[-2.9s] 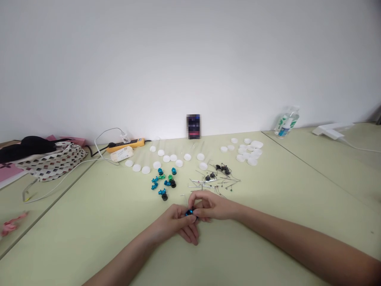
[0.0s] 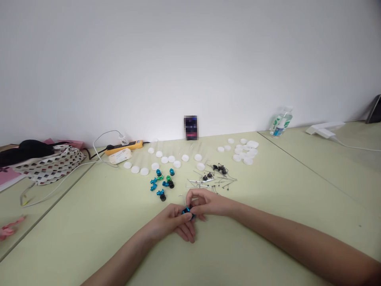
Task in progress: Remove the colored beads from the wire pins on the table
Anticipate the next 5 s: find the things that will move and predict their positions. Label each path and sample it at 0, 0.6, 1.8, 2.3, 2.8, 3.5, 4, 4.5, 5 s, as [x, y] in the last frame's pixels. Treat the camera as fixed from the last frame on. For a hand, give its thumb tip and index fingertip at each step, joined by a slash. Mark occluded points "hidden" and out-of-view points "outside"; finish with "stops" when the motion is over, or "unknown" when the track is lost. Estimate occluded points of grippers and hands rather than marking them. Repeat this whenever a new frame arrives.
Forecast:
right hand: [191, 211]/[189, 206] [192, 213]/[189, 207] [191, 207]/[190, 204] [190, 204]/[190, 205] [190, 205]/[189, 203] [191, 208]/[190, 204] [191, 206]/[190, 205] stops

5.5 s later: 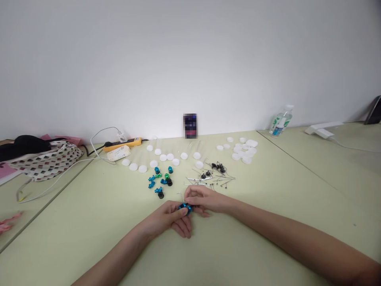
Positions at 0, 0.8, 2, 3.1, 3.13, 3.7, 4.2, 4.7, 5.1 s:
blue metallic bead piece: [185, 207] [186, 207] [185, 208] [181, 210] [180, 210] [181, 213] [181, 215] [180, 209] [178, 212]
left hand: [189, 208]/[192, 225] [189, 208]/[193, 225] [189, 208]/[192, 225] [190, 212]/[193, 218] [190, 211]/[193, 220] [188, 205]/[191, 217] [185, 201]/[191, 220] [188, 206]/[190, 215] [180, 196]/[179, 217]
right hand: [189, 201]/[189, 201] [190, 202]/[188, 200] [189, 203]/[189, 203] [191, 208]/[193, 202] [191, 208]/[193, 202] [192, 210]/[195, 202] [192, 210]/[195, 202] [192, 206]/[195, 201] [192, 206]/[196, 202]

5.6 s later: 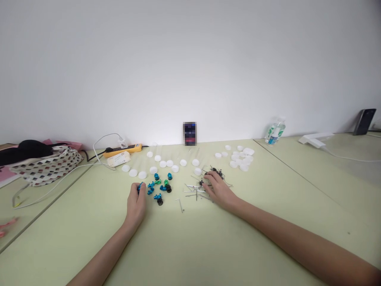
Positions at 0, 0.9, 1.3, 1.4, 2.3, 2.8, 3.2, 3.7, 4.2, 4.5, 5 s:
blue metallic bead piece: [140, 188] [151, 205] [152, 202] [153, 201] [157, 194] stops
black knob with pin: [194, 196] [202, 182] stops
green bead piece with black knob: [167, 186] [167, 185] [166, 183] [167, 183] [193, 180] [191, 189] [193, 197] [193, 206] [192, 208] [193, 211] [195, 210]
blue bead piece with black knob: [159, 199] [159, 199] [159, 200] [158, 199] [160, 188] stops
left hand: [145, 184]/[144, 191] [151, 188]/[150, 191] [157, 191]/[155, 186] [165, 198]/[164, 185] [184, 194]/[189, 187] [188, 190]/[195, 183] [191, 195]/[199, 192] [197, 207]/[188, 205] [200, 216]/[199, 219] [203, 217]/[202, 220] [198, 211]/[203, 218]
right hand: [206, 184]/[203, 179] [169, 191]/[164, 178] [168, 188]/[164, 183] [169, 186]/[165, 184] [189, 180]/[189, 177] [188, 192]/[189, 186] [192, 190]/[197, 189] [192, 204]/[189, 198] [193, 214]/[190, 206] [193, 213]/[195, 211] [192, 211]/[195, 205]

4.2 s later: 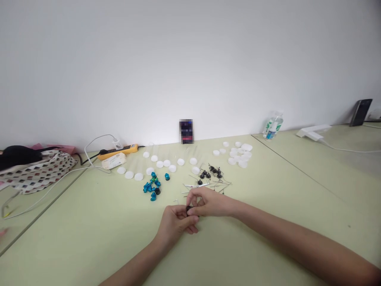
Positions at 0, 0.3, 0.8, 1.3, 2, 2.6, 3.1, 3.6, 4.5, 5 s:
left hand: [199, 217]/[197, 220] [202, 218]/[201, 221] [196, 212]/[201, 219] [200, 219]/[206, 224] [197, 218]/[199, 224] stops
right hand: [191, 216]/[188, 207] [191, 215]/[194, 212] [190, 213]/[193, 206] [186, 217]/[194, 211] [195, 217]/[187, 214] [195, 214]/[190, 215] [194, 219]/[187, 207] [192, 211]/[190, 209] [193, 214]/[187, 204] [193, 218]/[186, 207]

